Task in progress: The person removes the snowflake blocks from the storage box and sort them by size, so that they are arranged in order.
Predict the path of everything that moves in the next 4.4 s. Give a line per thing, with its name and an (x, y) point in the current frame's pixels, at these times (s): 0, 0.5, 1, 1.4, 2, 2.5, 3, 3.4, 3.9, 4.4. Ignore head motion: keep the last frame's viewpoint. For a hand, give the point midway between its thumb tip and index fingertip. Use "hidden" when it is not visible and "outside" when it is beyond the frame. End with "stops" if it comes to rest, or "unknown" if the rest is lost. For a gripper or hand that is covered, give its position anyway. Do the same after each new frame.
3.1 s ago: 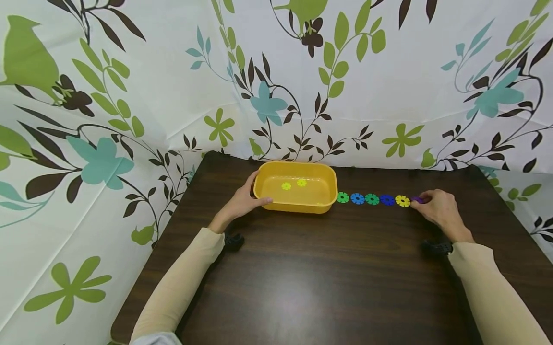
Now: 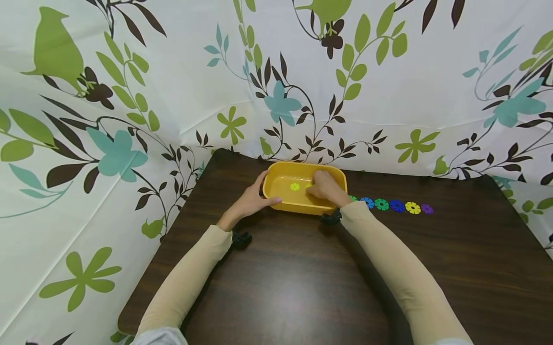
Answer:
small lime-yellow snowflake block: (312, 182) (314, 181) (332, 180) (354, 180) (397, 189) (430, 200) (440, 207) stops
right hand: (312, 191) (314, 187) (331, 180) (353, 182) (399, 191) (433, 202) (445, 208) (446, 208) (425, 190) (362, 183)

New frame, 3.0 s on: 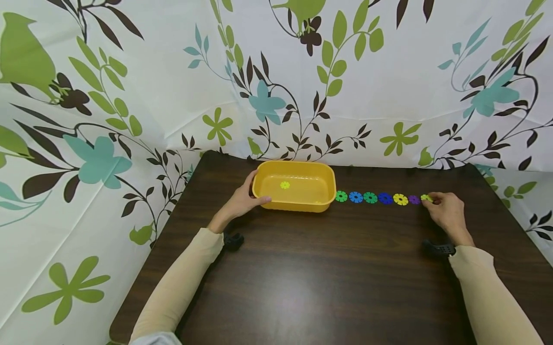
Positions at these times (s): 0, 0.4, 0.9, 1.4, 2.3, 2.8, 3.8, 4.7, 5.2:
small lime-yellow snowflake block: (284, 185) (284, 185) (284, 185) (284, 185) (284, 185) (284, 185) (290, 179) (333, 177) (370, 182)
right hand: (431, 199) (431, 198) (410, 182) (349, 178) (288, 191) (283, 191) (289, 188) (333, 178) (369, 183)

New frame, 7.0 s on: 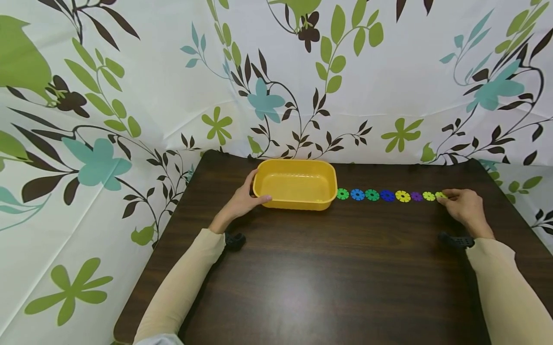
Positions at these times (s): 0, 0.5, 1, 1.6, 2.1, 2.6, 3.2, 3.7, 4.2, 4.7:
small lime-yellow snowflake block: hidden hidden hidden hidden hidden hidden (310, 192) (316, 184) (342, 184) (387, 183)
right hand: (448, 196) (444, 185) (387, 174) (320, 194) (317, 196) (316, 194) (310, 195) (313, 186) (339, 185) (387, 185)

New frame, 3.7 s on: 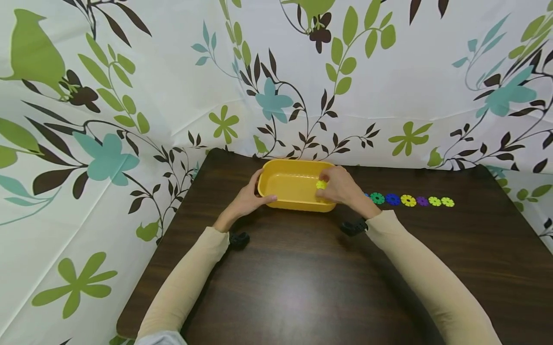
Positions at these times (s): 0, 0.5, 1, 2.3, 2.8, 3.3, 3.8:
small lime-yellow snowflake block: (321, 185) (348, 186) (394, 187) (462, 200) (461, 200) (461, 200) hidden
right hand: (318, 188) (345, 187) (393, 188) (468, 200) (469, 201) (470, 201) (465, 192)

